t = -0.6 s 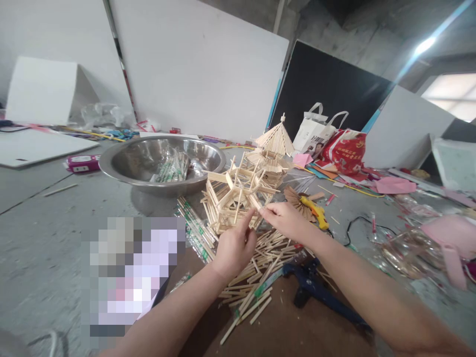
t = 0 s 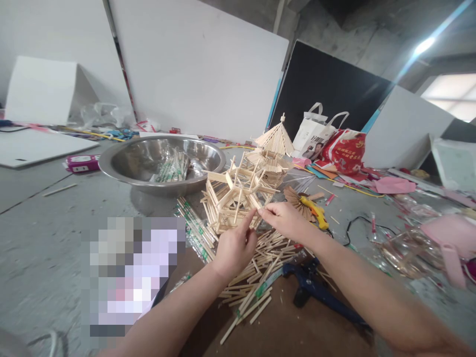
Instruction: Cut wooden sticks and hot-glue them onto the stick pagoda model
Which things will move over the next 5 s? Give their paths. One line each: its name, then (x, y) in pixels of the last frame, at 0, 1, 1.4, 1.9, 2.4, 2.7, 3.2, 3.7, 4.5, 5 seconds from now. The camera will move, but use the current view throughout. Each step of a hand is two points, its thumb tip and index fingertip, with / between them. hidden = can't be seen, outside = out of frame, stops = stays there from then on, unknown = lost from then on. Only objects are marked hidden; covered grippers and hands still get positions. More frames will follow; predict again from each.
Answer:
left hand: (250, 233)/(254, 211) (272, 267)/(264, 267) (260, 283)/(250, 292) (268, 299)/(254, 304) (255, 283)/(258, 274) (254, 283)/(261, 264) (249, 269)/(253, 254) (227, 228)/(222, 213) (214, 213)/(216, 208) (207, 198)/(214, 196)
right hand: (260, 211)/(273, 223) (273, 275)/(270, 275) (270, 293)/(263, 287) (274, 295)/(269, 296) (267, 299)/(262, 291) (266, 302)/(261, 299) (282, 280)/(274, 273) (269, 213)/(268, 201) (271, 215)/(270, 209) (272, 216)/(268, 207)

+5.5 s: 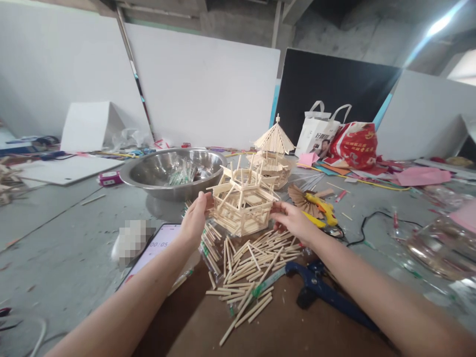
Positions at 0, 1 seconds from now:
left hand: (203, 192)/(214, 195) (218, 214)/(217, 213)

